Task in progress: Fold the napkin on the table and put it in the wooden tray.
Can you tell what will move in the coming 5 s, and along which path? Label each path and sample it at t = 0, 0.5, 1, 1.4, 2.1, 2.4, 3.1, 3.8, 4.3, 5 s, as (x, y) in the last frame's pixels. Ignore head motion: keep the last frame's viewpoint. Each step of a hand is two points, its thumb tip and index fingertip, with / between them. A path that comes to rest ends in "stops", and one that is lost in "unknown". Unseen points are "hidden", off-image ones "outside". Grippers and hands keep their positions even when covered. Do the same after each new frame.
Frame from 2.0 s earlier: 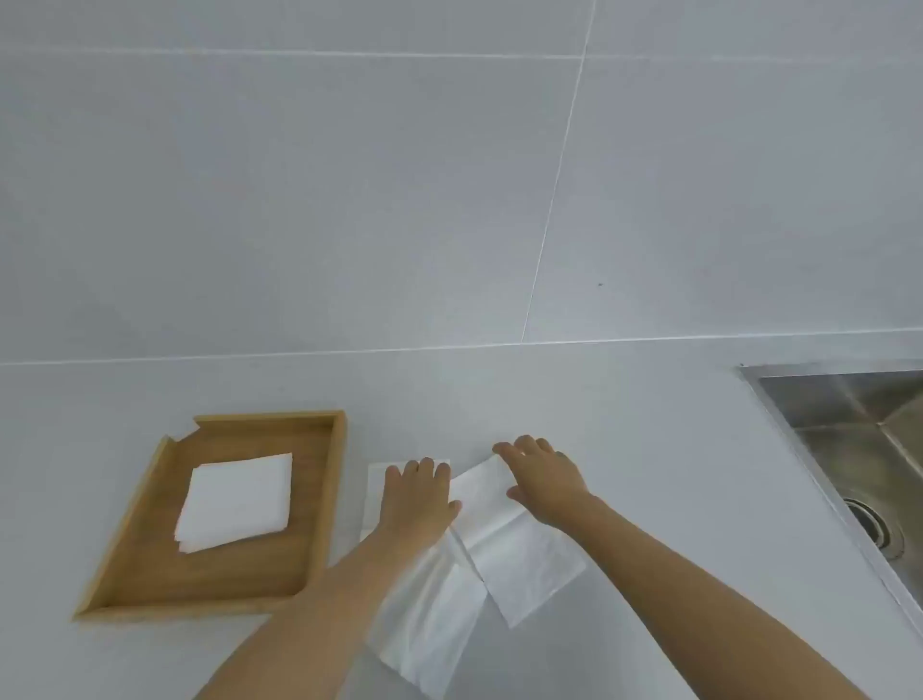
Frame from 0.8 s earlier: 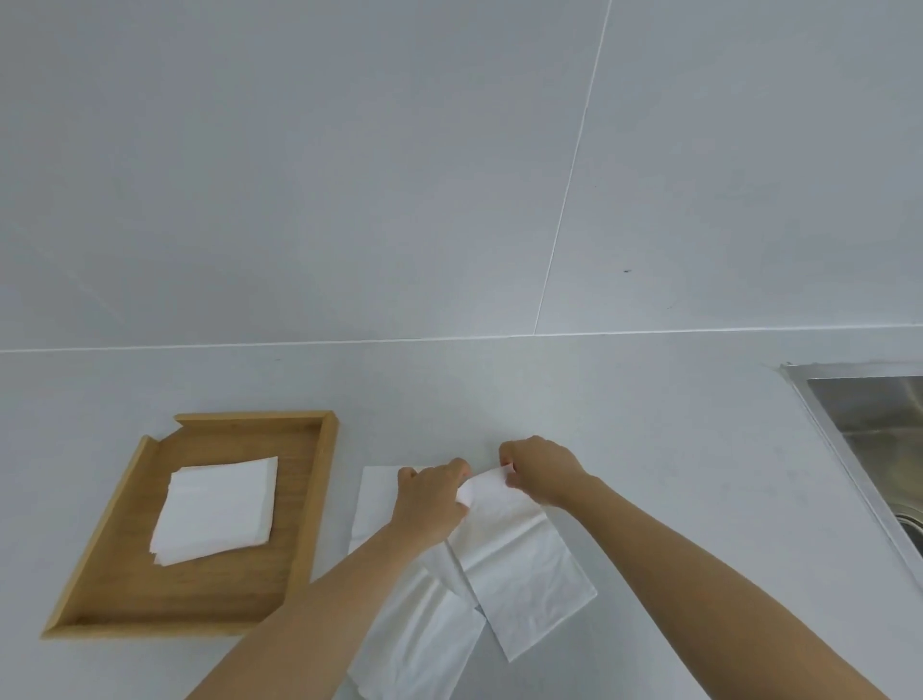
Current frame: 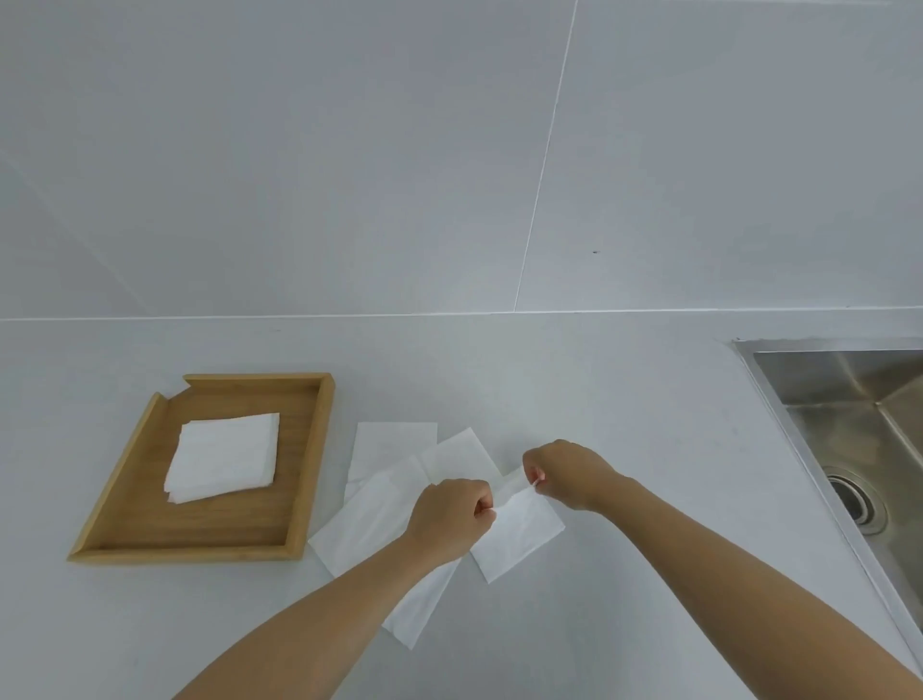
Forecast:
white paper napkin: (516, 528) (515, 529) (515, 534) (511, 527) (247, 452) (199, 452) (221, 456) (212, 453) stops
white paper napkin: (456, 460) (456, 460) (456, 460) (456, 460) (456, 460) (456, 460) (456, 460) (456, 460) (456, 460) (447, 488)
left hand: (485, 499)/(481, 508) (488, 502)/(471, 483) (470, 517)/(458, 496) (466, 510)/(471, 499) (214, 429)/(211, 430) (172, 428)/(172, 425) (184, 434)/(184, 421) (332, 435)/(337, 386) (441, 440)/(475, 415) (448, 450)/(486, 425)
right hand: (541, 473)/(534, 479) (541, 499)/(528, 462) (517, 505)/(513, 471) (528, 501)/(536, 493) (292, 424)/(296, 407) (258, 422)/(248, 421) (265, 437)/(266, 425) (347, 450)/(373, 397) (482, 489)/(511, 447) (476, 499)/(502, 475)

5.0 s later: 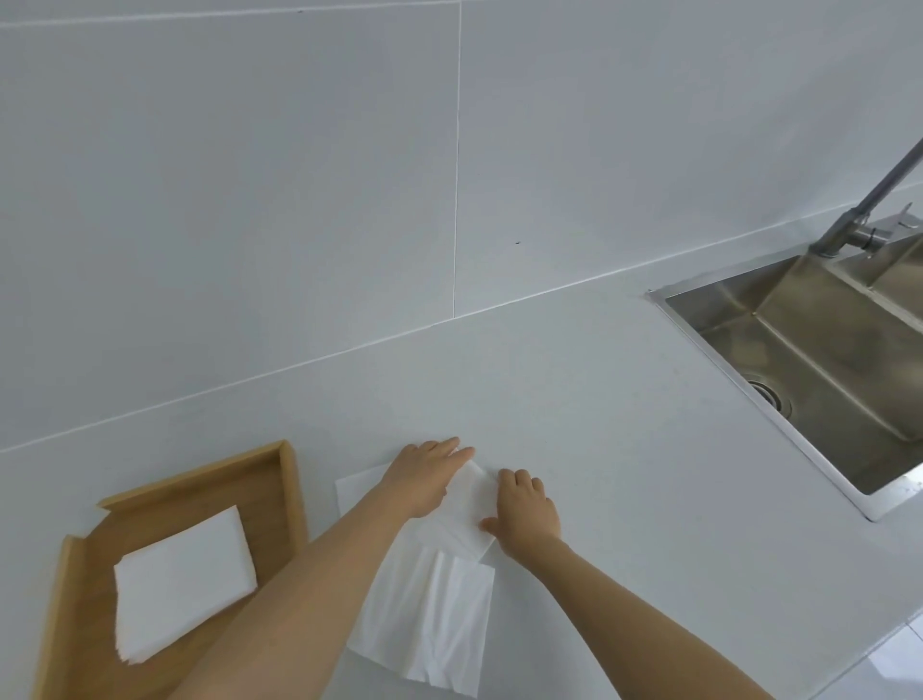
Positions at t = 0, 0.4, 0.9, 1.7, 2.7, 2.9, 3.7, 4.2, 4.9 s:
white paper napkin: (454, 515) (456, 521) (455, 468) (451, 457) (430, 453) (425, 456) (243, 511) (185, 574) (201, 572)
left hand: (439, 477)/(467, 438) (438, 468)/(459, 464) (443, 420)/(442, 422) (428, 470)/(429, 440) (385, 422)/(421, 428) (393, 427)/(416, 432) (192, 516)/(205, 501) (124, 582)/(111, 577) (138, 581)/(101, 559)
right hand: (483, 515)/(498, 481) (497, 515)/(494, 499) (505, 455)/(504, 450) (481, 430)/(486, 428) (464, 456)/(447, 450) (458, 468)/(442, 458) (273, 498)/(254, 481) (215, 562)/(209, 517) (239, 565)/(218, 510)

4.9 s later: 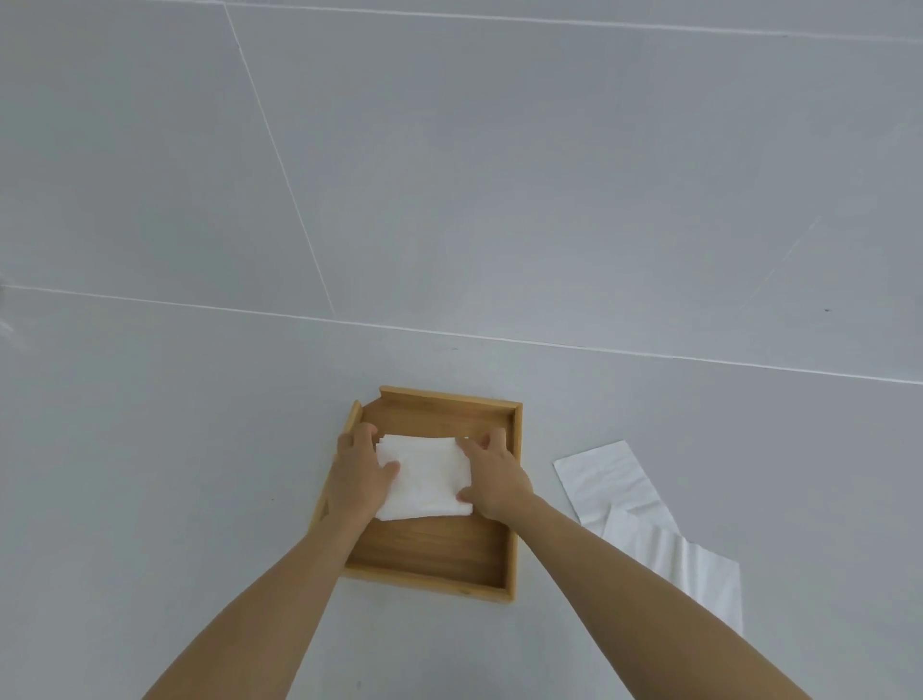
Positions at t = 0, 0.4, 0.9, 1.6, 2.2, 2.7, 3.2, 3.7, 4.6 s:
white paper napkin: (425, 476) (402, 467) stops
white paper napkin: (682, 570) (682, 570) (682, 570) (696, 604) (708, 627) (699, 629) (696, 640) (702, 648) (545, 514)
left hand: (393, 459)/(374, 429) (515, 478)/(496, 456) (617, 580)/(574, 553) (599, 572)/(605, 581) (645, 589)/(632, 588) (633, 593)/(601, 579) (633, 618)/(598, 592) (631, 626)/(619, 597) (504, 483)/(463, 456)
right hand: (463, 488)/(458, 435) (561, 478)/(559, 418) (633, 550)/(603, 497) (629, 529)/(605, 512) (682, 542)/(673, 546) (671, 566)/(645, 536) (668, 589)/(642, 560) (677, 590)/(655, 584) (559, 495)/(562, 466)

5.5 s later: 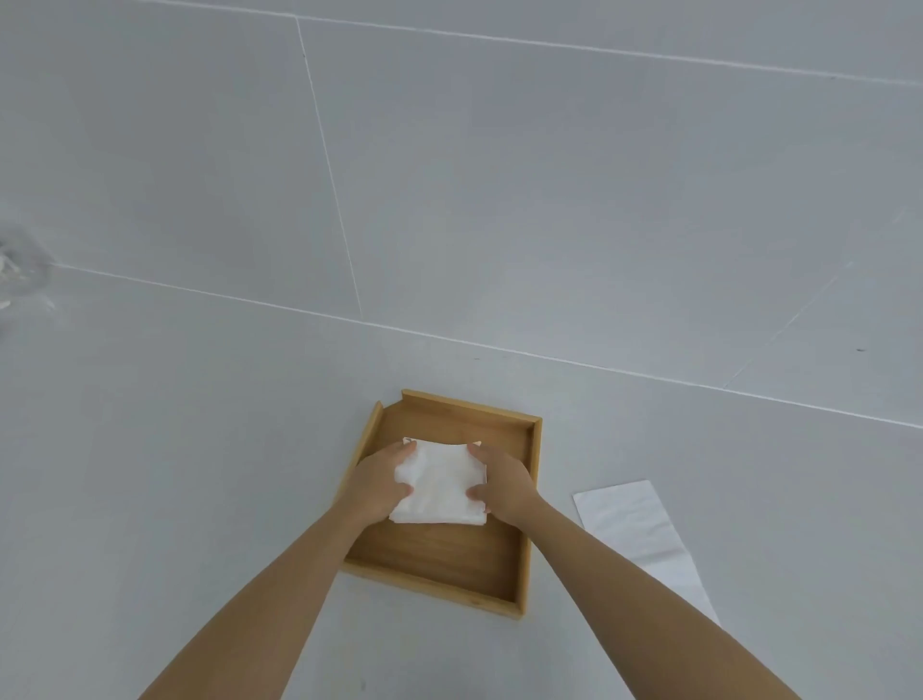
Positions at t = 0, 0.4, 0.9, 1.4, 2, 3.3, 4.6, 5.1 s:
white paper napkin: (648, 547) (648, 547) (648, 547) (648, 547) (644, 569) (660, 598) (618, 518) (470, 478)
left hand: (408, 483)/(410, 437) (408, 481)/(417, 437) (458, 449)/(451, 408) (568, 473)/(569, 445) (594, 514)/(588, 488) (613, 568)/(596, 535) (577, 492)/(576, 490) (432, 447)/(446, 442)
right hand: (470, 487)/(471, 442) (473, 500)/(471, 458) (505, 476)/(513, 433) (647, 503)/(643, 451) (643, 517)/(629, 480) (692, 570)/(677, 534) (641, 504)/(645, 471) (506, 478)/(497, 456)

